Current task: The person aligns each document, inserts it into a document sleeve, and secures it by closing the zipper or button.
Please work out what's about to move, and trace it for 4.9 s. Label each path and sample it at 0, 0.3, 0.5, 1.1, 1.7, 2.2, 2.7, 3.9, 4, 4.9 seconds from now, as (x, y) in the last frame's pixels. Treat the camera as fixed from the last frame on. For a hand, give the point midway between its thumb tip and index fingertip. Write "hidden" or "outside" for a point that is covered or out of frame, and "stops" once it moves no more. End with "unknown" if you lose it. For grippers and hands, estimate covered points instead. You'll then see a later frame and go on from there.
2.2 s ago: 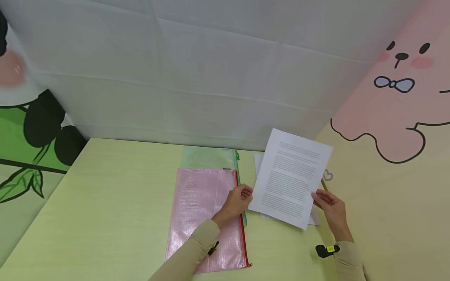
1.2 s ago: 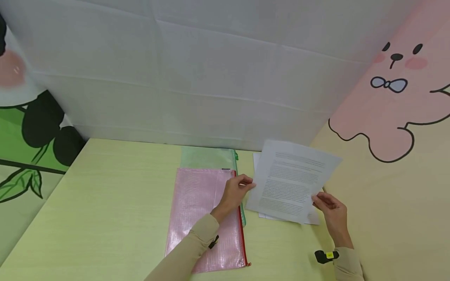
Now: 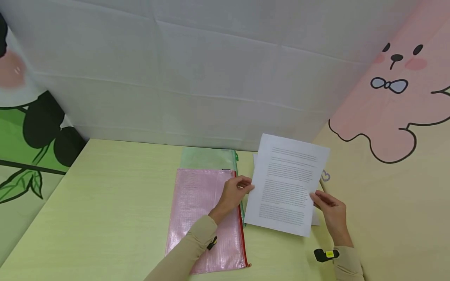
printed white paper sheet: (286, 185) (283, 188) (283, 189) (281, 193) (281, 197) (280, 199) (278, 198) (269, 210) (269, 210) (256, 211)
left hand: (247, 184) (238, 188) (232, 196) (232, 206) (231, 206) (229, 205) (227, 203) (226, 200) (227, 200) (230, 200)
right hand: (305, 193) (303, 194) (302, 195) (301, 198) (301, 200) (300, 201) (298, 199) (288, 207) (288, 207) (276, 206)

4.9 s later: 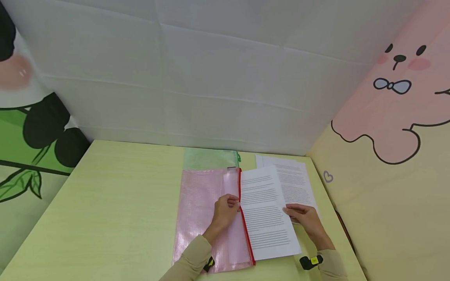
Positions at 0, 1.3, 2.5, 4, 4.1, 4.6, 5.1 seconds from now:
printed white paper sheet: (259, 212) (240, 213) (224, 214) (218, 215) (218, 215) (215, 216) (214, 217)
right hand: (279, 207) (259, 209) (245, 209) (240, 213) stops

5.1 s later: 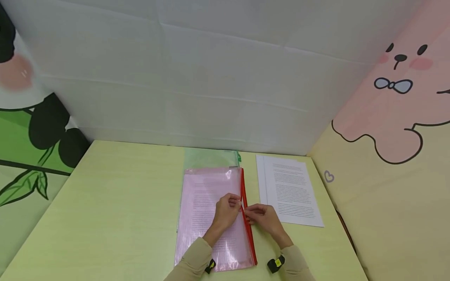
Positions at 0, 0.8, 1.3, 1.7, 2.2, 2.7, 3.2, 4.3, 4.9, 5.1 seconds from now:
left hand: (234, 201) (236, 203) (242, 199) (250, 197) (255, 194) (259, 193) (264, 198) (261, 197) (259, 196) (258, 194)
right hand: (240, 211) (255, 206) (263, 202) (276, 199) (286, 197) (297, 197) (305, 201) stops

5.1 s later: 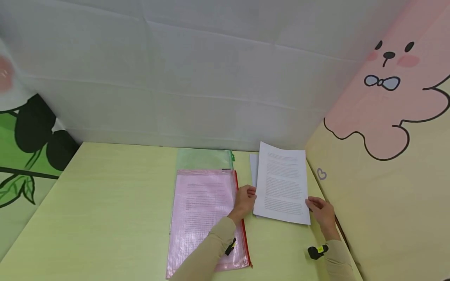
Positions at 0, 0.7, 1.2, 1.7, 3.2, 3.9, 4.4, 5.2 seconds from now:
printed white paper sheet: (282, 184) (283, 176) (291, 177) (292, 178) (287, 186) (286, 193) (285, 195) (279, 196)
left hand: (250, 192) (246, 189) (248, 190) (246, 191) (242, 189) (232, 204) (231, 206) (228, 204)
right hand: (300, 199) (299, 198) (304, 192) (307, 193) (306, 194) (306, 199) (305, 199) (299, 200)

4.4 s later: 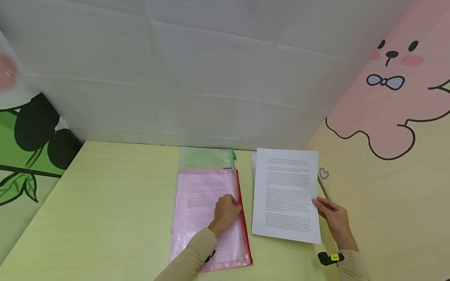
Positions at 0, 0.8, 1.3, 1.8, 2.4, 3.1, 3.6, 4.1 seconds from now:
printed white paper sheet: (286, 194) (280, 196) (272, 204) (271, 208) (266, 209) (254, 211) (243, 211) (233, 212)
right hand: (306, 199) (300, 199) (292, 203) (289, 206) (284, 207) (273, 208) (262, 208) (252, 209)

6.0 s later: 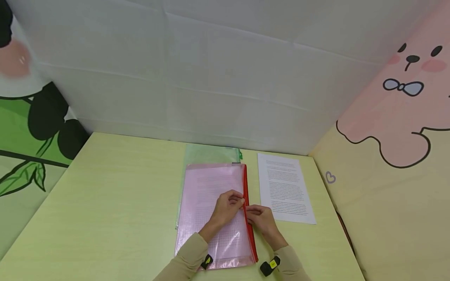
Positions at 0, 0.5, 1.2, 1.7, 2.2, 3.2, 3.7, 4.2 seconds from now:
left hand: (238, 198) (238, 198) (238, 198) (238, 198) (238, 198) (239, 207) (240, 220) (240, 238)
right hand: (239, 211) (239, 213) (244, 218) (249, 240) (248, 249) (245, 247) (244, 245) (244, 242)

